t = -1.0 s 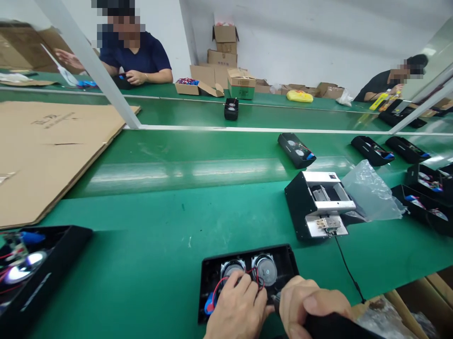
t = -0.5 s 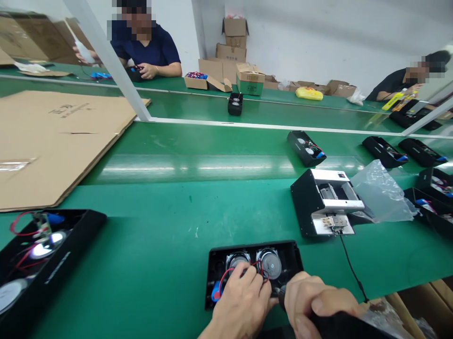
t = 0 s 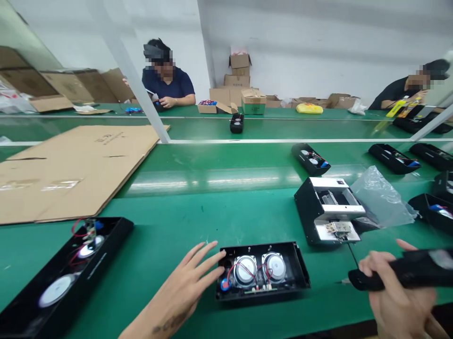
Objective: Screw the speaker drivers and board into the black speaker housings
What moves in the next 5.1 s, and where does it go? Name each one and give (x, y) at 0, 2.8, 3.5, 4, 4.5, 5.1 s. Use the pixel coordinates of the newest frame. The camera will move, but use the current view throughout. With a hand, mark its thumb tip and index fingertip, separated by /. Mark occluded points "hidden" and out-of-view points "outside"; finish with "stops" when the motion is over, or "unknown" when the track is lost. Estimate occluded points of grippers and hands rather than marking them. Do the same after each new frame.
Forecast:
black electric screwdriver: (403, 271) (354, 225) stops
black speaker housing: (67, 275) hidden (264, 285) (254, 291) (255, 287) (258, 285)
small green circuit board: (90, 231) (90, 231) (250, 288) (279, 291) (251, 319) hidden

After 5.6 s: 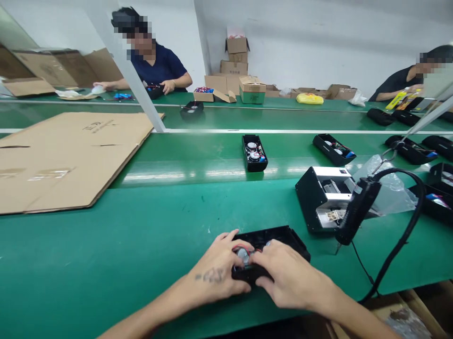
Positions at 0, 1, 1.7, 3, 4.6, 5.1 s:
black electric screwdriver: (357, 212) (357, 212) (359, 208) (402, 197) (386, 283) (325, 294)
black speaker housing: (265, 254) (260, 252) (266, 276) (266, 258) (268, 263) (274, 268)
left hand: (245, 289)/(245, 279) (256, 284)/(240, 272) (248, 304)/(245, 302) (259, 276)/(258, 276) (260, 283)/(257, 285) (256, 287)/(257, 287)

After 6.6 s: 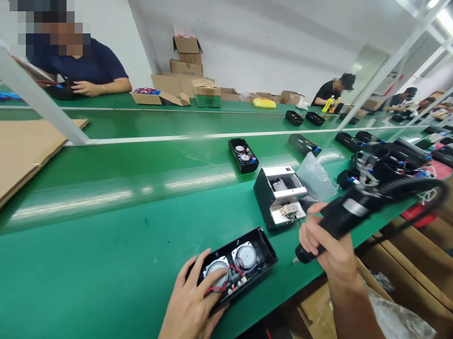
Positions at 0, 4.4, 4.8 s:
black electric screwdriver: (338, 221) (301, 208) (301, 208)
black speaker housing: (234, 270) (159, 153) (159, 153)
left hand: (229, 294)/(221, 298) (204, 253)/(218, 243) (174, 229)/(200, 228)
right hand: (307, 221)/(310, 214) (191, 243)/(188, 241) (200, 240)/(193, 245)

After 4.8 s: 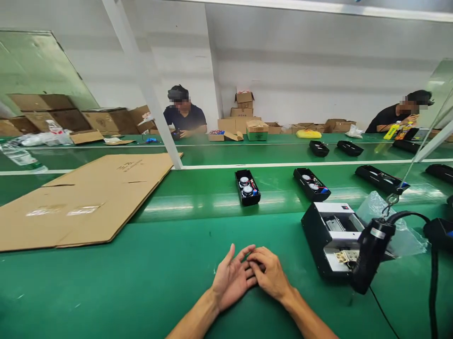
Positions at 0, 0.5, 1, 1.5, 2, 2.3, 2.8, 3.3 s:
left hand: (236, 244)/(254, 249) (231, 243)/(253, 244) (232, 245)/(256, 247) (232, 245)/(256, 246) (233, 245)/(257, 248) (233, 245)/(252, 248) (234, 244)/(232, 267) (243, 254)/(239, 263)
right hand: (253, 260)/(246, 264) (250, 266)/(247, 258) (249, 267)/(245, 263) (253, 267)/(246, 262) (250, 270)/(246, 265) (253, 263)/(248, 258) (251, 265)/(247, 267) (252, 260)/(247, 265)

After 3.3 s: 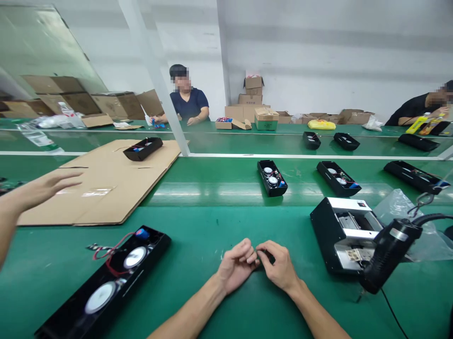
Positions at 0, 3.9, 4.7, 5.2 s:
black speaker housing: (112, 282) (283, 294) (280, 277) (279, 268)
left hand: (250, 244)/(246, 252) (264, 336)/(258, 315) unknown
right hand: (259, 250)/(254, 254) (270, 330)/(260, 323) (269, 298)/(265, 285) (268, 293)/(268, 284)

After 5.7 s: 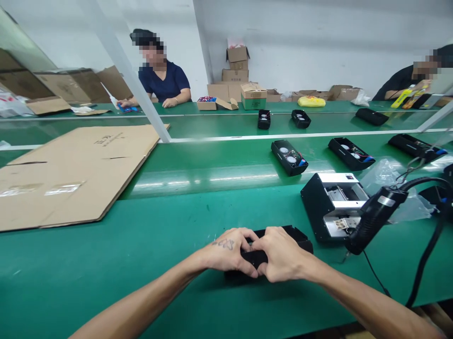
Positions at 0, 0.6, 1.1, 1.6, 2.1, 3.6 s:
black electric screwdriver: (374, 220) (371, 219) outside (397, 229) outside outside
black speaker housing: (268, 252) (269, 278) (264, 267) (270, 265) stops
left hand: (264, 282)/(241, 268) (258, 301)/(251, 297) (257, 294)/(251, 289) (266, 293)/(258, 286) stops
right hand: (261, 272)/(259, 264) (365, 221)/(371, 209) (402, 222)/(422, 219) (358, 224)/(364, 218) (394, 276)/(403, 261) (382, 246)/(396, 236)

